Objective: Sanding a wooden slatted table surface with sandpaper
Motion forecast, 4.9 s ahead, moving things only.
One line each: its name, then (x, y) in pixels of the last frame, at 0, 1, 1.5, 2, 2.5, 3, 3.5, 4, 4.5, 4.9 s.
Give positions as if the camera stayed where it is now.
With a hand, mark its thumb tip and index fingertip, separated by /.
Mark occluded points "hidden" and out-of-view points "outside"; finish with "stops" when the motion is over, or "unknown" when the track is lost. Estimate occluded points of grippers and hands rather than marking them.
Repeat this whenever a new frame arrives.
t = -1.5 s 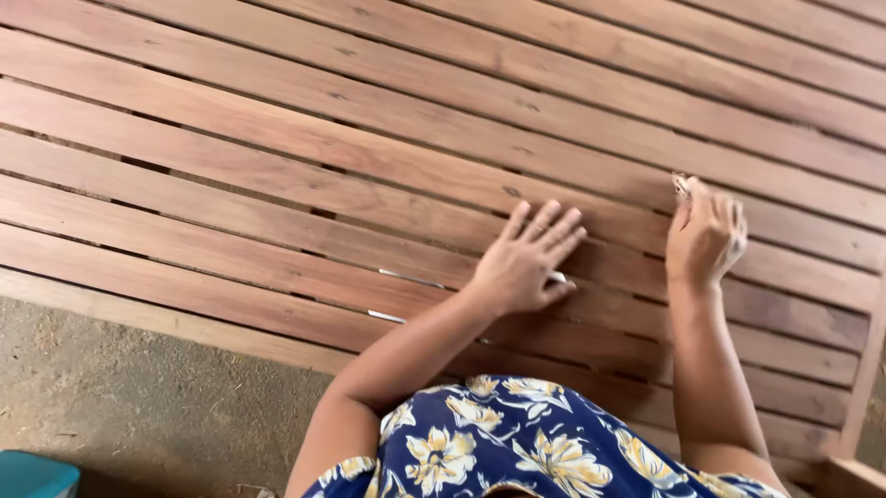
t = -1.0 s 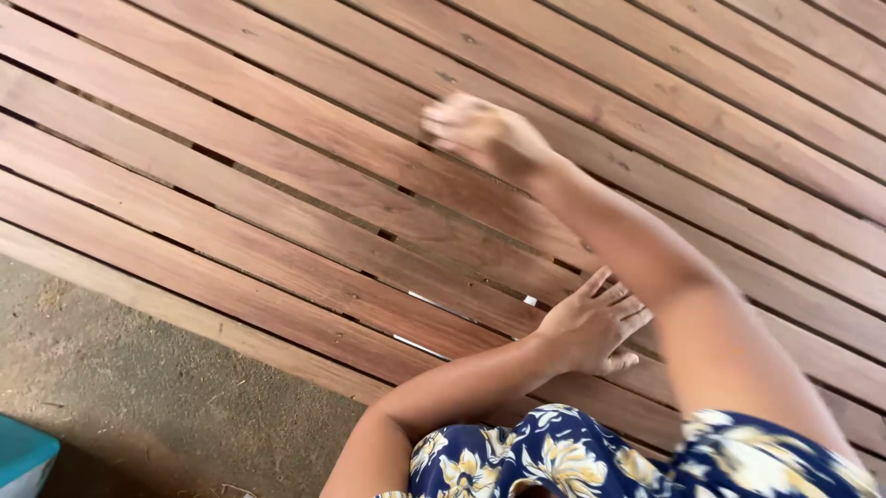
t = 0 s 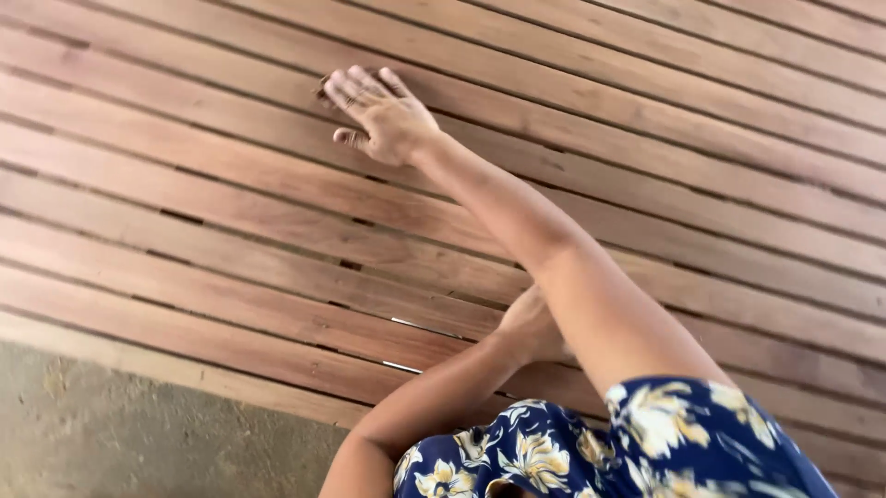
worn piece of tan sandpaper: (330, 89) (368, 86) hidden hidden hidden (459, 222) (314, 222) (418, 300) hidden hidden
left hand: (585, 343)/(597, 308) (568, 315)/(583, 277) (586, 300)/(588, 275) (530, 253)/(536, 241) (596, 325)/(603, 272) (587, 324)/(596, 299) (569, 377)/(576, 352) (504, 314)/(473, 272) (337, 242)/(284, 219) (563, 364)/(531, 296)
right hand: (332, 138)/(325, 83) (369, 119)/(363, 75) (713, 187)/(745, 165) (575, 122)/(586, 85) (512, 144)/(517, 97) (472, 248)/(451, 218) (321, 251)/(303, 213) (498, 265)/(493, 228) (510, 226)/(495, 202) (567, 192)/(568, 169)

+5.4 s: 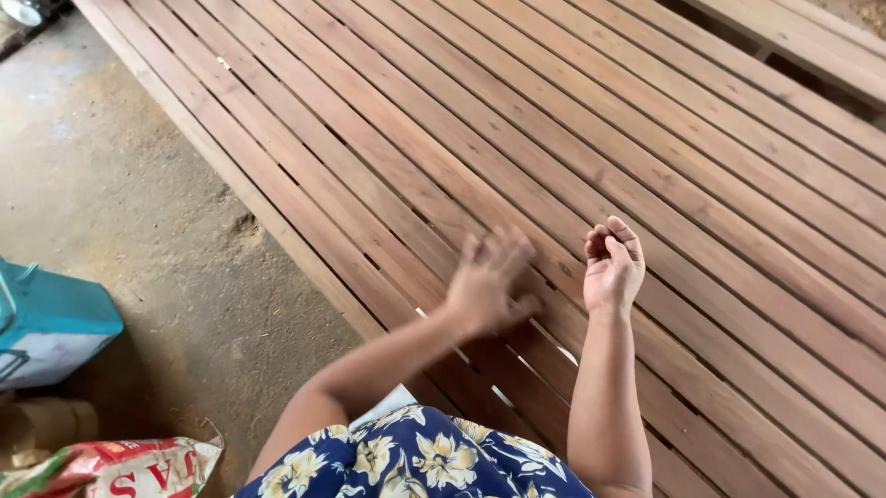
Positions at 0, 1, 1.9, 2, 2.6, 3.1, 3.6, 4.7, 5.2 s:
worn piece of tan sandpaper: hidden hidden hidden hidden hidden (535, 280) (435, 224) hidden (510, 252)
left hand: (532, 303)/(529, 244) (417, 227)/(397, 192) (400, 201)/(380, 174) (432, 210)/(400, 186) (440, 195)/(409, 162) (543, 296)/(527, 248) (425, 237)/(413, 216) (494, 312)/(489, 270) (545, 313)/(531, 251)
right hand: (610, 238)/(614, 221) (610, 238)/(612, 221) (606, 236)/(607, 219) (602, 238)/(604, 222) (604, 238)/(604, 221) (554, 249)/(554, 251) (424, 250)/(437, 209) (584, 297)/(630, 294) (607, 275)/(625, 261)

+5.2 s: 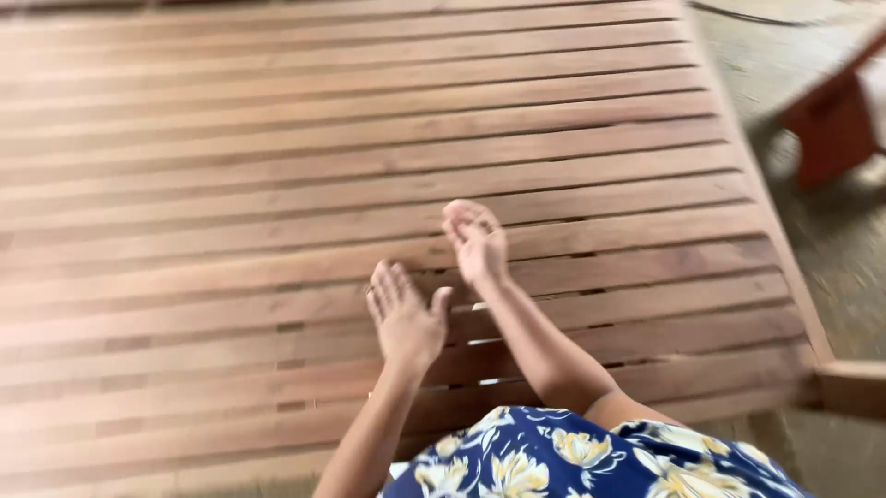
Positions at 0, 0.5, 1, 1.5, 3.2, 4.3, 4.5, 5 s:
worn piece of tan sandpaper: (379, 284) hidden hidden hidden (389, 315) (179, 413) (208, 403) (309, 369)
left hand: (448, 297)/(393, 267) (315, 239)/(250, 249) (339, 239)/(275, 237) (254, 278)/(197, 286) (400, 329)/(401, 308) (201, 390)/(148, 404) (172, 399)/(146, 404) (371, 377)/(332, 346)
right hand: (457, 227)/(458, 207) (452, 237)/(450, 213) (465, 228)/(475, 202) (462, 232)/(465, 202) (451, 237)/(444, 221) (445, 241)/(439, 227) (447, 241)/(439, 227) (454, 236)/(442, 226)

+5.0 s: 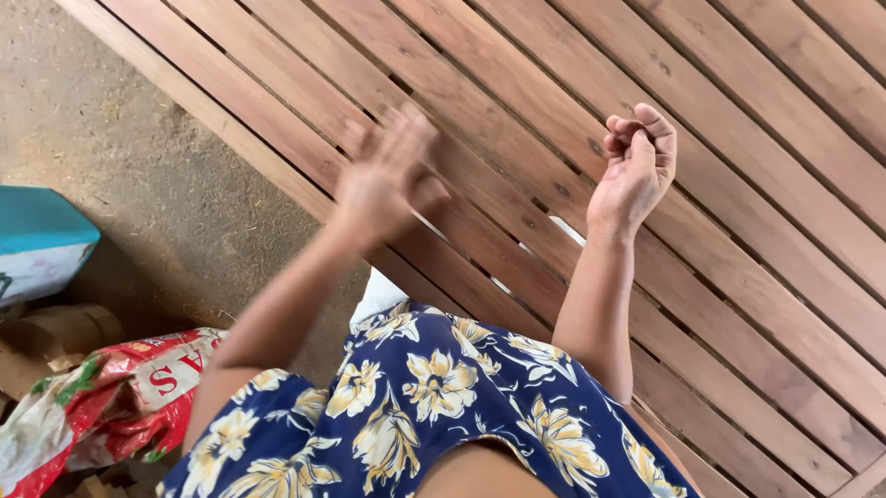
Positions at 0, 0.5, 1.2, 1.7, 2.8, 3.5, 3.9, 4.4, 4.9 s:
worn piece of tan sandpaper: (392, 131) (489, 184) (421, 193) hidden (579, 185) (760, 310) (819, 369) outside (684, 173)
left hand: (433, 188)/(428, 129) (475, 207)/(494, 176) (420, 227)/(439, 197) (293, 98)/(296, 64) (497, 75)/(503, 39) (456, 41)/(487, 31) (464, 53)/(485, 43) (459, 42)/(484, 45) (475, 37)/(484, 39)
right hand: (637, 139)/(640, 116) (637, 136)/(638, 116) (630, 137)/(631, 116) (628, 137)/(630, 117) (546, 204)/(594, 161) (727, 308)/(783, 296) (612, 194)/(671, 166) outside (666, 170)/(714, 155)

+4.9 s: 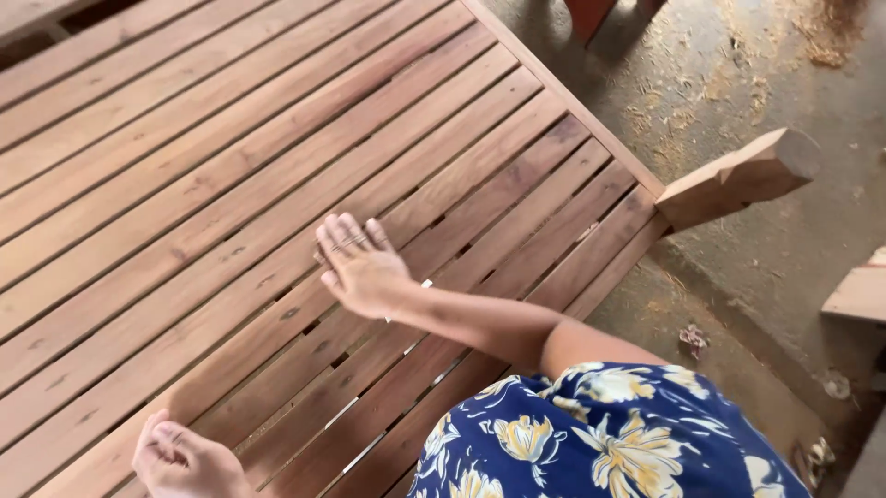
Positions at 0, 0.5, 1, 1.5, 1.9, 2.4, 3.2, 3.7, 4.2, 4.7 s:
worn piece of tan sandpaper: (330, 250) (287, 324) (247, 329) (6, 469) (26, 457) (129, 379) (258, 327) (246, 365) outside (182, 410)
left hand: (155, 430)/(163, 416) (198, 447)/(188, 433) (345, 309)/(278, 296) (100, 375)/outside (75, 435)/(9, 467) (146, 382)/(136, 374) (258, 352)/(261, 322) (236, 411)/(246, 383) outside (147, 443)/(209, 395)
right hand: (320, 270)/(320, 227) (317, 402)/(308, 430) outside outside outside outside outside outside outside outside

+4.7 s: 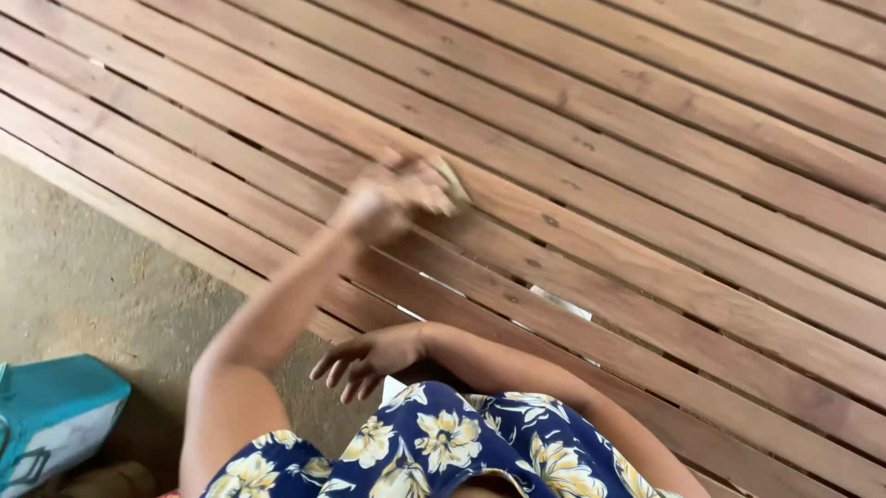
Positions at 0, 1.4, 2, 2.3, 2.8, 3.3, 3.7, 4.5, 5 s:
worn piece of tan sandpaper: (443, 184) (238, 138) (574, 280) (535, 268) (314, 173) (296, 181) (362, 247) (249, 207) (227, 257)
left hand: (409, 172)/(452, 194) (252, 170)/(267, 139) (513, 308)/(546, 274) (309, 256)/(265, 225) (260, 272)/(241, 256) (281, 263)/(273, 252) (275, 262)/(272, 256) (226, 289)/(207, 284) (196, 326)/(190, 295)
right hand: (345, 382)/(316, 382) (346, 392)/(313, 378) (424, 380)/(397, 360) (517, 292)/(523, 244) (328, 224)/(303, 191) (309, 201)/(292, 174) (381, 249)/(363, 259) (263, 215)/(249, 213) (243, 267)/(213, 259)

